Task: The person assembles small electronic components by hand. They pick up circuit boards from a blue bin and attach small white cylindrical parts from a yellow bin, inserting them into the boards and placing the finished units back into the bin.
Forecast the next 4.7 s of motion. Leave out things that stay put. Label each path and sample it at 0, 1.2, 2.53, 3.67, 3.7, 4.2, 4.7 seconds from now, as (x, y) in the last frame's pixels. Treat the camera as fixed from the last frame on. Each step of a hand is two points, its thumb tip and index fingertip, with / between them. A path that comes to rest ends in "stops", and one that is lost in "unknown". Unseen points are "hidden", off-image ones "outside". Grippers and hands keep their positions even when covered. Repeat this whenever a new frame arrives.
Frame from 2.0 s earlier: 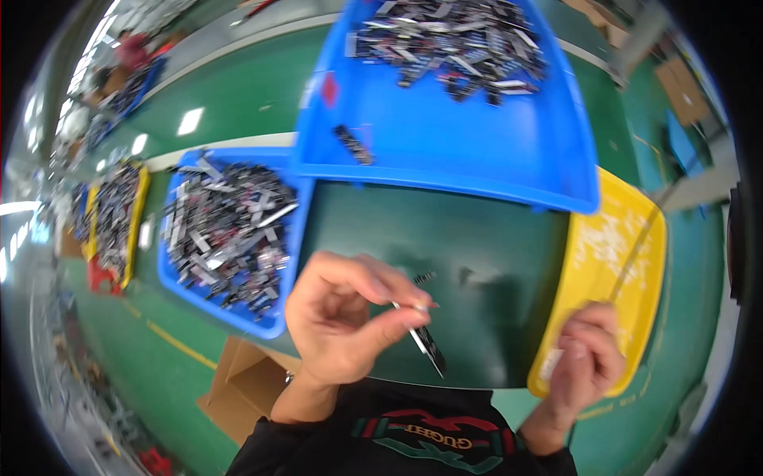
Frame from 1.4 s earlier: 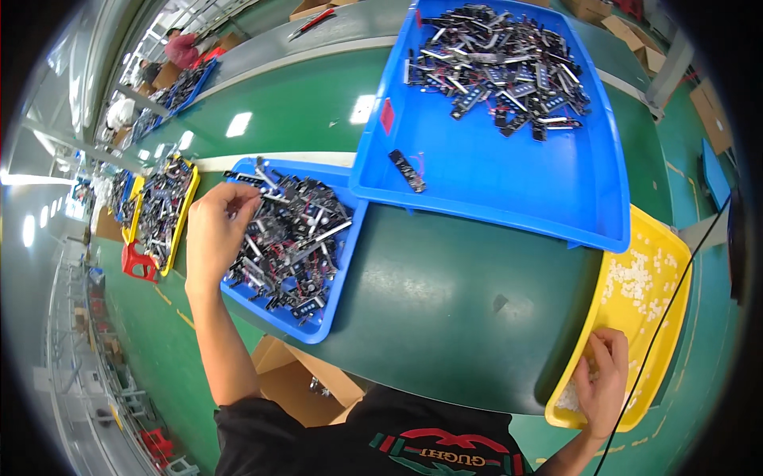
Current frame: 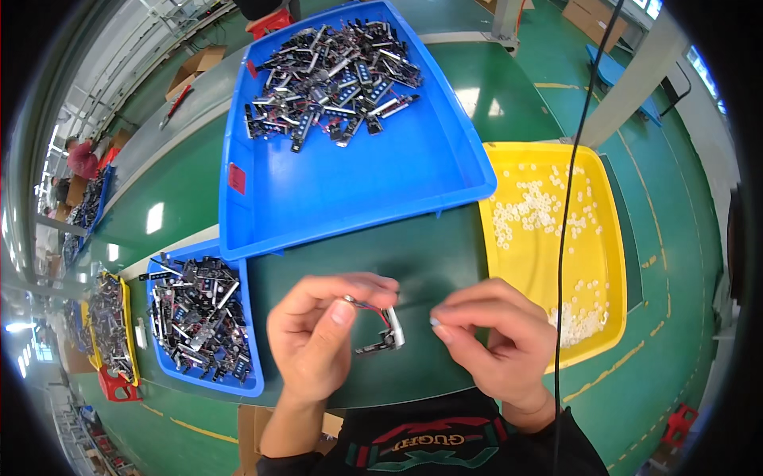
black circuit board with wires: (386, 334) (396, 353) (170, 360) hidden hidden hidden hidden
small white cylindrical cap: (435, 321) (402, 337) hidden hidden hidden hidden hidden
left hand: (346, 304)/(365, 288) (396, 343)/(380, 312) (148, 355)/(151, 364) (200, 220)/(189, 205) (244, 190)/(230, 167) (369, 120)/(353, 91) (322, 155)/(313, 152)
right hand: (441, 328)/(443, 312) (404, 361)/(400, 333) (529, 281)/(523, 273) (512, 300)/(512, 281) (512, 301)/(512, 282) (509, 312)/(506, 284) (523, 333)/(518, 320)

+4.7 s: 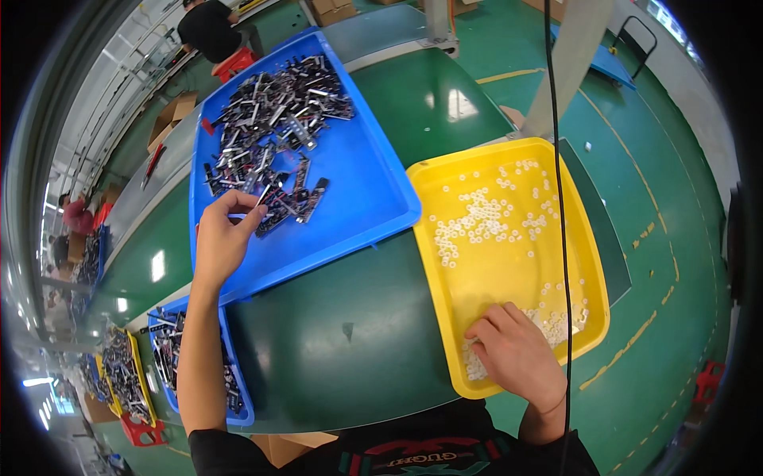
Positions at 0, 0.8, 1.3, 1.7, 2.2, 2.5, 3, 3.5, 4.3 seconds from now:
black circuit board with wires: (267, 195) (273, 303) (305, 335) (324, 332) (335, 346) (339, 347) (336, 349) (341, 355) (321, 341)
small white cylindrical cap: hidden hidden hidden (358, 343) (360, 337) (355, 342) (346, 339) (352, 342) (334, 328)
left hand: (263, 210)/(257, 208) (293, 305)/(305, 283) (311, 321)/(323, 314) (338, 334)/(342, 320) (347, 344)/(347, 332) (349, 345)/(342, 333) (351, 346)/(338, 335) (346, 354)/(344, 337) (323, 332)/(328, 327)
right hand: (485, 347)/(477, 335) (492, 308)/(483, 296) (402, 332)/(397, 317) (366, 351)/(363, 332) (366, 346)/(365, 326) (361, 349)/(357, 329) (355, 341)/(349, 326) (354, 343)/(347, 326) (480, 292)/(469, 261)

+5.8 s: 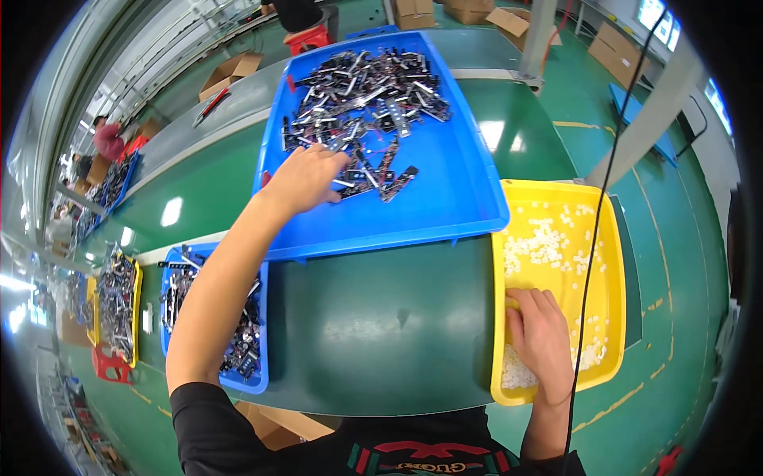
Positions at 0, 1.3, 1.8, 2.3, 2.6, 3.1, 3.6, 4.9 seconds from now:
black circuit board with wires: hidden (413, 311) (414, 315) (414, 322) (387, 306) (162, 320) hidden hidden
black circuit board with wires: (333, 191) (333, 191) (333, 191) (333, 191) (333, 191) (333, 191) (333, 191) (361, 273)
small white cylindrical cap: hidden hidden (466, 326) (460, 328) (427, 318) hidden hidden hidden
left hand: (335, 189)/(345, 165) (421, 323)/(411, 278) (428, 332)/(416, 292) (426, 339)/(418, 303) (401, 323)/(383, 279) (177, 317)/(156, 299) (209, 253)/(204, 245) (378, 289)/(372, 255)
right hand: (518, 311)/(517, 298) (466, 348)/(471, 331) (460, 332)/(470, 309) (457, 332)/(462, 314) (482, 333)/(492, 301) (535, 325)/(532, 301) (534, 361)/(536, 348) (442, 333)/(444, 316)

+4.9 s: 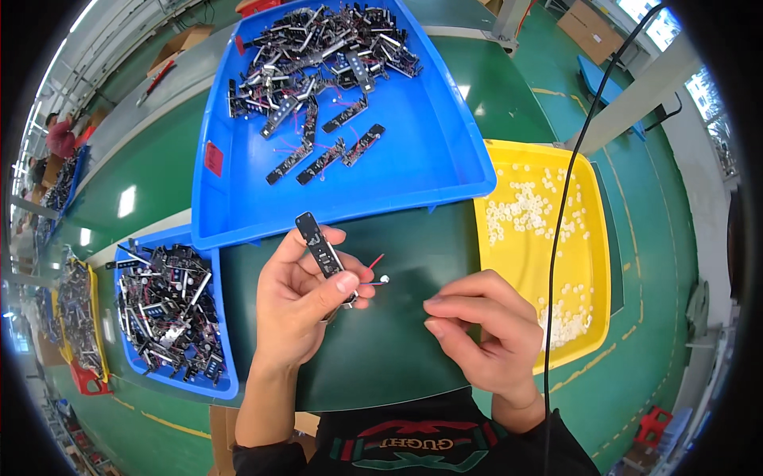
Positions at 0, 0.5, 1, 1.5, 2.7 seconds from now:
black circuit board with wires: (325, 257) (332, 304) (362, 376) (374, 372) hidden
small white cylindrical cap: hidden (417, 304) (408, 303) (399, 307) hidden
left hand: (348, 274)/(336, 232) (383, 309)/(349, 283) (392, 334)/(381, 334) (370, 324)/(354, 319) (302, 181)/(289, 166)
right hand: (429, 320)/(432, 302) (418, 314)/(422, 274) (408, 315)/(402, 284) (431, 331)/(435, 289) (516, 341)/(521, 332)

